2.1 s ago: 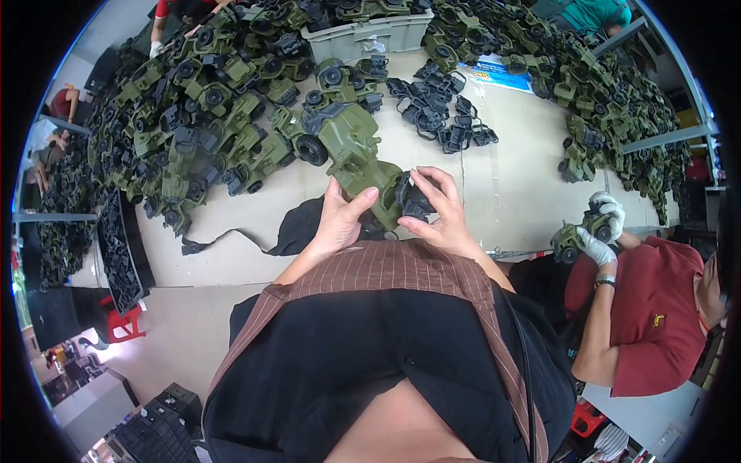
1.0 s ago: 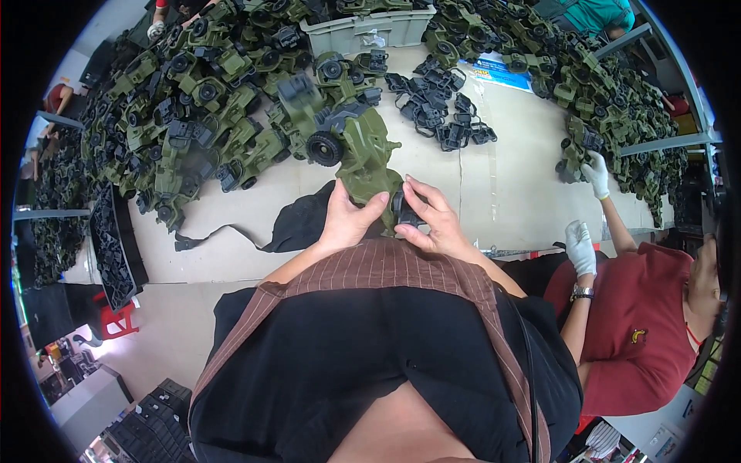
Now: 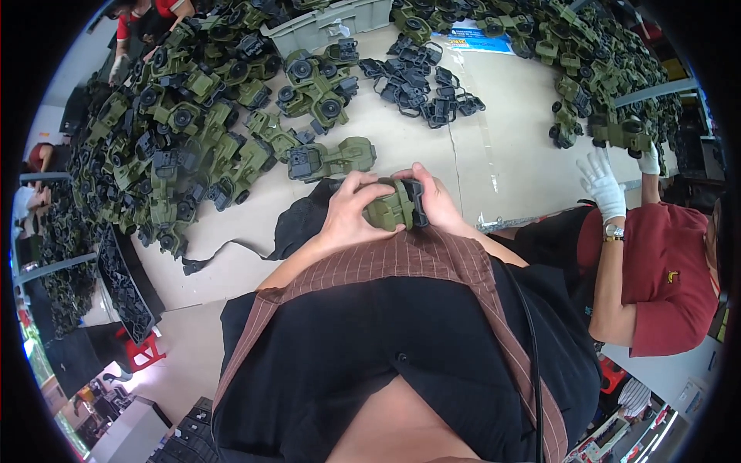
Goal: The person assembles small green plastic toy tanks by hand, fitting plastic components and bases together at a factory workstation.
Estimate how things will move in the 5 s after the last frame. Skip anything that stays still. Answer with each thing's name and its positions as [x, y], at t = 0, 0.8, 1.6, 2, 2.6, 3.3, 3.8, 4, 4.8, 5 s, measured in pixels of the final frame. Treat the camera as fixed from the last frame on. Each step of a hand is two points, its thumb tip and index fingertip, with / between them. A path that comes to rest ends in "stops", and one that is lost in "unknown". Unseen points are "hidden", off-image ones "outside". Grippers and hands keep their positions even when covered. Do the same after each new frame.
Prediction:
green toy jeep: [388, 205] [281, 134] hidden hidden hidden hidden hidden hidden hidden hidden
bunch of black plastic seat frames: [419, 83] [419, 83] [419, 83] [412, 91] [441, 141] [451, 147] stops
green toy jeep: hidden hidden [419, 17] [419, 17] [419, 17] [407, 21] [409, 23] [410, 23] [445, 93] [444, 99]
green toy jeep: hidden hidden hidden hidden outside outside outside outside [475, 66] [484, 67]
left hand: [397, 230]/[392, 190] [303, 161]/[298, 130] [373, 142]/[369, 108] [390, 111]/[371, 61] [421, 156]/[415, 119] [408, 26]/[396, 32] [406, 29]/[393, 30] [406, 30]/[395, 30] [446, 109]/[432, 101] [426, 114]/[418, 112]
right hand: [420, 163]/[397, 186] [406, 150]/[391, 153] [512, 59]/[539, 50] [416, 63]/[428, 54] [449, 110]/[450, 97] outside/[452, 7] outside/[453, 2] [442, 3]/[447, 7] [495, 87]/[500, 89] [496, 77]/[515, 72]

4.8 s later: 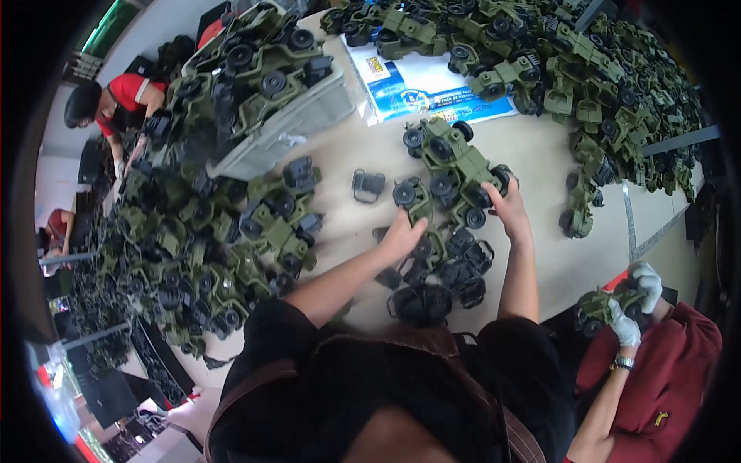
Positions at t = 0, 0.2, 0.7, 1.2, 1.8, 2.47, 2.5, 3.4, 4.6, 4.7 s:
green toy jeep: [419, 214] [418, 221] [418, 221] [418, 221] [416, 216] [293, 337] [288, 343] [264, 368] [268, 376] [269, 374]
black plastic seat frame: [368, 185] [368, 185] [362, 184] [458, 295] [436, 313] [376, 334] [368, 339] [320, 381] stops
left hand: [427, 223]/[414, 206] [403, 234]/[398, 224] [342, 310]/[348, 299] [373, 273]/[377, 267] [414, 217]/[414, 215] [289, 328]/[315, 312] [286, 335]/[310, 318] [273, 363]/[268, 340] [285, 376]/[276, 354] [285, 375]/[279, 355]
right hand: [486, 186]/[496, 178] [486, 175]/[512, 163] [372, 192]/[362, 178] [483, 317]/[462, 275] [450, 309]/[441, 295] [392, 350]/[380, 312] [382, 357]/[373, 318] [323, 389]/[311, 366] [329, 389]/[306, 375] [330, 388]/[307, 374]

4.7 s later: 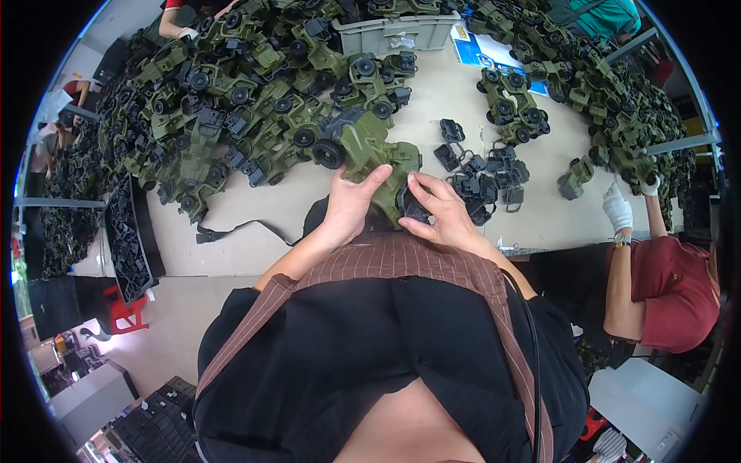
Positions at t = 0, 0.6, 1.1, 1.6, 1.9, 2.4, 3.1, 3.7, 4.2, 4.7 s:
green toy jeep: [373, 162] [366, 157] [372, 161] [395, 182] [398, 210] [399, 223] [321, 62] hidden hidden hidden
black plastic seat frame: [413, 203] [414, 199] [415, 202] [428, 194] [426, 210] [419, 224] hidden hidden hidden hidden
green toy jeep: [523, 104] [523, 104] [523, 104] [523, 104] [523, 104] [523, 104] [523, 104] [540, 90] [405, 170] [408, 195]
left hand: [390, 169]/[383, 154] [387, 167]/[381, 152] [394, 173]/[392, 162] [397, 239]/[389, 156] [401, 236]/[400, 193] [402, 246]/[401, 211] [328, 143]/[335, 115] [372, 184]/[375, 168] [391, 168]/[408, 166] [359, 151]/[404, 178]
right hand: [407, 224]/[410, 178] [404, 225]/[416, 175] [406, 231]/[410, 183] [431, 171]/[415, 171] [432, 174]/[411, 197] [428, 193]/[413, 208] [495, 127]/[512, 118] [544, 110]/[535, 106] [444, 178]/[404, 181] [460, 194]/[433, 174]

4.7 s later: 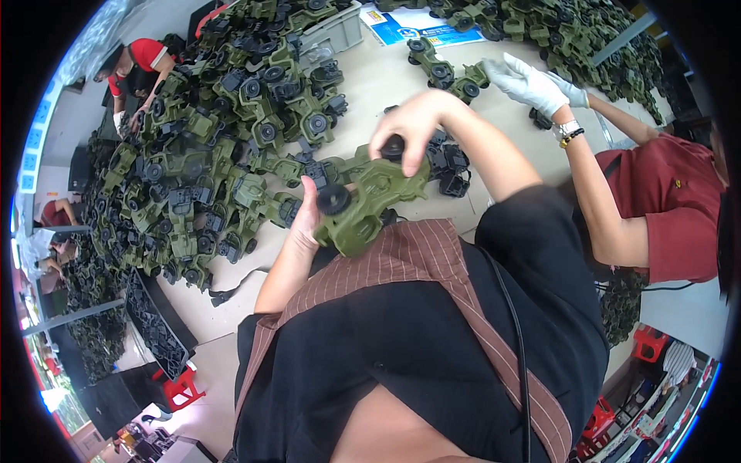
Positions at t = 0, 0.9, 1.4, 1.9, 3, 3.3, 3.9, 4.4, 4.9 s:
green toy jeep: [368, 199] [323, 199] [329, 191] [325, 186] [329, 193] [331, 191] [369, 219] [367, 225] [363, 216]
black plastic seat frame: hidden [455, 153] [420, 134] [381, 189] [382, 208] [383, 210] [402, 205] [402, 215] [395, 206]
left hand: [309, 177]/[363, 183] [312, 212]/[334, 181] [318, 198]/[339, 170] [333, 198]/[339, 180] [346, 210]/[344, 187] [343, 205]/[348, 187] [377, 248]/[340, 188] [381, 251]/[356, 207] [375, 239]/[348, 197]
right hand: [415, 180]/[385, 170] [444, 160]/[466, 147] [439, 138]/[420, 129] [386, 219]/[375, 183] [387, 232]/[366, 194] [387, 230]/[366, 194] [390, 170]/[369, 192] [391, 181]/[368, 200] [384, 173]/[363, 183]

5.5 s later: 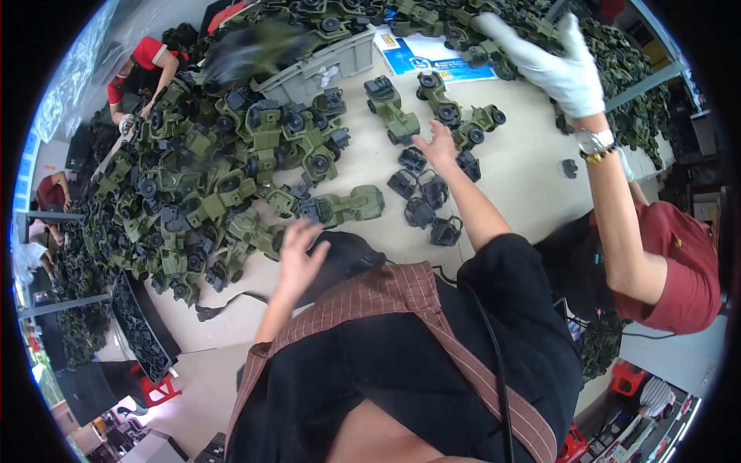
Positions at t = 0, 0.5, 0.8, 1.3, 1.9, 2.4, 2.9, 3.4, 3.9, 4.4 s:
green toy jeep: [439, 98] [439, 98] [439, 98] [439, 98] [415, 102] [341, 245] [306, 241] [326, 243] [333, 236] [324, 236]
green toy jeep with black seats: [391, 110] [387, 109] [375, 139] [241, 184] hidden hidden hidden hidden hidden hidden
black plastic seat frame: [446, 230] [446, 230] [446, 230] [446, 230] [446, 230] [446, 230] [446, 230] [446, 225] [385, 252] [361, 262]
left hand: [325, 247]/[317, 227] [330, 251]/[328, 242] [340, 234]/[344, 227] [305, 240]/[297, 226] [296, 241]/[295, 234] [306, 223]/[347, 225] [284, 234]/[324, 227] [311, 242]/[334, 236] [329, 248]/[343, 224] [334, 252]/[330, 223]
right hand: [416, 140]/[430, 126] [395, 142]/[413, 116] [387, 179]/[405, 145] [376, 127]/[400, 99] [432, 138]/[434, 110] [380, 219]/[367, 217] [460, 187]/[476, 178] [439, 224]/[471, 213] [408, 225]/[391, 207] [369, 262]/[370, 215]

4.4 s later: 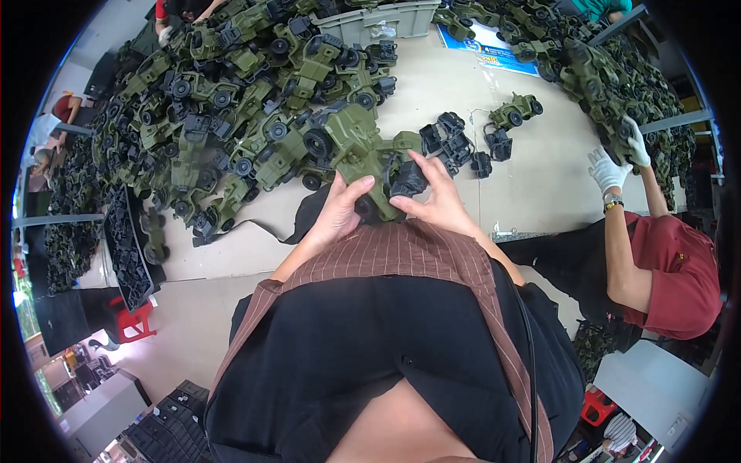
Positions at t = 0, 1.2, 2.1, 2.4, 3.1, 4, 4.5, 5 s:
green toy jeep: [364, 160] [358, 158] [355, 158] [354, 157] [359, 161] [390, 201] [403, 206] [339, 129]
black plastic seat frame: [408, 182] [401, 192] [401, 194] [398, 195] [399, 196] [419, 199] [421, 203] [367, 128]
left hand: [370, 179]/[368, 155] [368, 181]/[363, 154] [371, 190]/[366, 158] [371, 190]/[366, 159] [384, 197]/[372, 167] [397, 224]/[388, 176] [402, 230]/[401, 177] [351, 156]/[350, 101]
right hand: [402, 199]/[413, 153] [398, 214]/[397, 168] [401, 224]/[399, 176] [403, 225]/[398, 177] [404, 227]/[398, 181] [422, 172]/[403, 174] [423, 176]/[405, 190] [449, 147]/[429, 141]

